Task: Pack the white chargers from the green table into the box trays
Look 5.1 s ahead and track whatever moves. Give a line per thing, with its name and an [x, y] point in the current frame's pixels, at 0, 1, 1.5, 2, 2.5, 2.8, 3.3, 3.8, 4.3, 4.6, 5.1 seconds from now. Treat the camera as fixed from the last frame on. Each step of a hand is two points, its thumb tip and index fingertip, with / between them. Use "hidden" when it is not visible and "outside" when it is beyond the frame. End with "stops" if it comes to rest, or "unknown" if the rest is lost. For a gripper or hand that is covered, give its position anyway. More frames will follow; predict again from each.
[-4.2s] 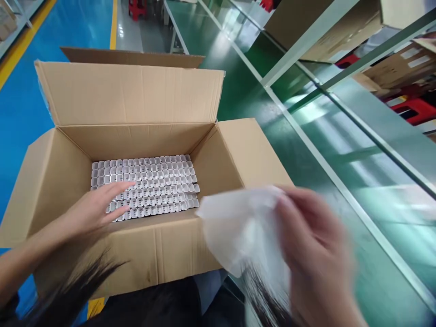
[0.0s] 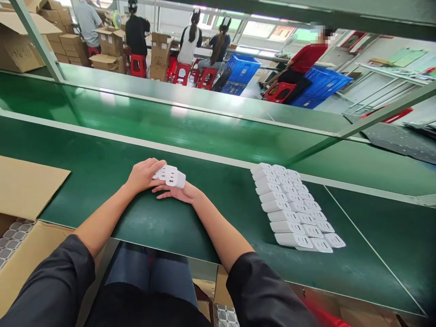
row of white charger shells: [168, 175] [161, 182] [150, 179] [151, 180] [154, 180] [155, 181] [155, 181] [156, 183] [158, 181] [152, 183] [163, 186]
white charger shell: [179, 180] [184, 171] [182, 174] [193, 171] [185, 177] [178, 186] [173, 190] [157, 200] [160, 200] [148, 200] [185, 190]
left hand: [168, 178]/[165, 165] [166, 191]/[164, 170] [148, 189]/[151, 164] [147, 189]/[152, 167] [153, 190]/[156, 170] [149, 188]/[150, 166] [151, 187]/[151, 164] [155, 163]/[155, 154] [166, 213]/[165, 171] [151, 208]/[149, 166] [148, 195]/[161, 174]
right hand: [168, 177]/[157, 176] [188, 180]/[179, 159] [182, 180]/[177, 164] [191, 167]/[183, 162] [187, 182]/[185, 171] [182, 190]/[179, 180] [175, 196]/[164, 172] [155, 211]/[160, 165] [167, 161]/[162, 153] [159, 161]/[153, 161] [192, 184]/[185, 176]

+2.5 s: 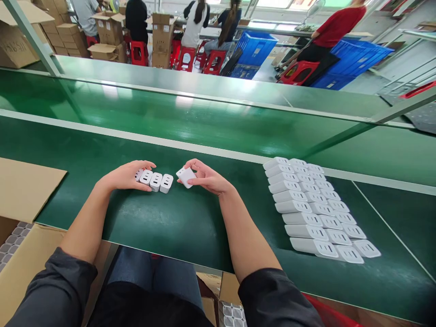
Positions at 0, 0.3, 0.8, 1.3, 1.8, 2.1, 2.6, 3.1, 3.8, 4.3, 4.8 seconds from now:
row of white charger shells: [152, 179] [153, 180] [154, 181] [154, 183] [156, 181] [150, 183] [162, 185] [164, 184] [169, 185] [172, 205] [165, 203]
white charger shell: [186, 176] [178, 186] [173, 189] [156, 201] [158, 202] [146, 201] [186, 190] [190, 187] [188, 188] [191, 211] [193, 212]
left hand: [151, 190]/[155, 168] [147, 189]/[149, 164] [148, 188]/[149, 161] [152, 161]/[154, 150] [166, 215]/[162, 170] [149, 210]/[145, 165] [146, 196]/[160, 172] [147, 193]/[155, 170] [167, 196]/[170, 173] [170, 213]/[171, 198] [158, 212]/[165, 187]
right hand: [188, 182]/[186, 169] [182, 191]/[180, 179] [175, 197]/[163, 171] [154, 213]/[157, 163] [166, 159]/[161, 149] [157, 159]/[152, 159] [194, 183]/[187, 174] [183, 195]/[180, 176] [180, 197]/[178, 177] [177, 218]/[173, 200] [183, 227]/[177, 197]

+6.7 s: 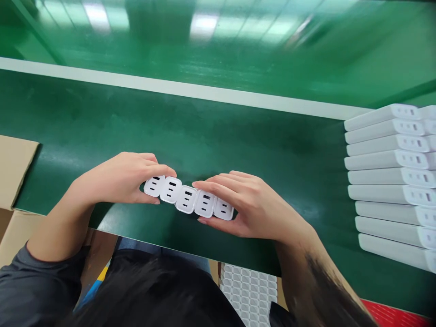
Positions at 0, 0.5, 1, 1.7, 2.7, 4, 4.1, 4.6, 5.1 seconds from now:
row of white charger shells: [178, 194] [179, 195] [188, 196] [188, 192] [180, 188] [169, 177] stops
white charger shell: [224, 208] [224, 208] [228, 203] hidden [305, 157] outside outside outside outside
left hand: [158, 196]/[172, 179] [169, 207]/[181, 176] [189, 209]/[188, 185] [194, 210]/[187, 178] [190, 204]/[196, 172] [183, 195]/[185, 162] [183, 194]/[184, 162] [183, 192]/[183, 160] [179, 193]/[182, 160]
right hand: [200, 214]/[195, 188] [199, 216]/[195, 185] [205, 210]/[202, 184] [198, 206]/[194, 179] [240, 201]/[233, 177] outside outside outside [423, 262]/outside

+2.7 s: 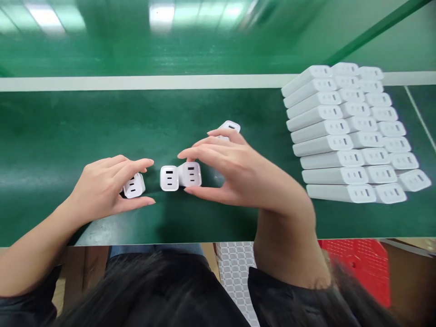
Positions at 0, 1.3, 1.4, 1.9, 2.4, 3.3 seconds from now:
row of white charger shells: [139, 183] [128, 175] [128, 174] [127, 173] [126, 174] [160, 175]
white charger shell: [230, 131] [411, 244] outside [412, 215] [386, 198] [376, 211]
left hand: [153, 197]/[151, 165] [144, 189]/[144, 158] [144, 189]/[144, 157] [144, 187]/[142, 156] [139, 189]/[139, 156] [172, 190]/[169, 156]
right hand: [190, 183]/[180, 162] [360, 219]/[401, 197] [398, 208]/outside [369, 205]/outside [349, 197]/[435, 176] [384, 219]/[398, 203]

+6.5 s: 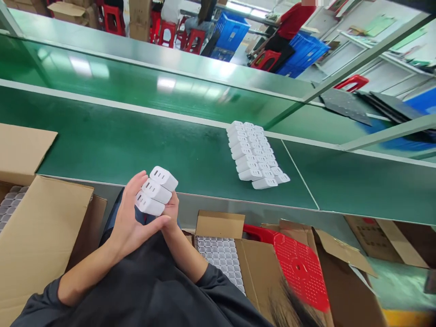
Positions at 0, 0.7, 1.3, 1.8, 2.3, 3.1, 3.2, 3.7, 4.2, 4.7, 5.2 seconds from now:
row of white charger shells: [157, 191] [156, 212] [158, 215] [156, 212] [148, 210] [95, 207] [90, 206] [63, 219] [25, 191] [52, 208] [72, 206]
left hand: [166, 213]/[147, 176] [167, 225]/[162, 198] [167, 227]/[165, 193] [165, 225]/[157, 187] [158, 225]/[156, 193] [84, 188]/[103, 191] [81, 189]/[99, 191] [48, 210]/[70, 204] outside/[6, 286] outside/[15, 287] outside/[10, 289]
right hand: [151, 197]/[153, 182] [165, 218]/[174, 206] [158, 228]/[168, 201] [156, 229]/[165, 199] [146, 226]/[158, 199] [99, 215]/[95, 185] [95, 215]/[88, 190] [63, 223]/[52, 216] [31, 193]/[25, 183] [50, 207]/[49, 202] [68, 208]/[71, 203]

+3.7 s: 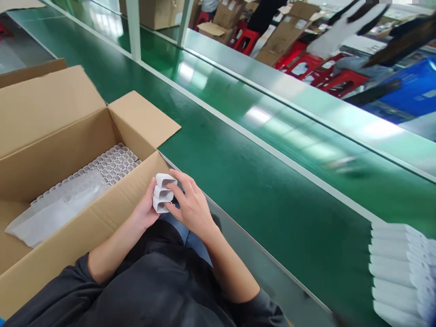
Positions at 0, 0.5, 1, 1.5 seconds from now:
row of white charger shells: [164, 193] [153, 155] [137, 170] [143, 176]
left hand: [156, 178]/[168, 183] [98, 211]/[101, 205] [98, 212]/[104, 209] [97, 214]/[102, 209]
right hand: [168, 198]/[166, 188] [156, 159]/[157, 151] [137, 169]/[137, 165] [141, 176]/[143, 173]

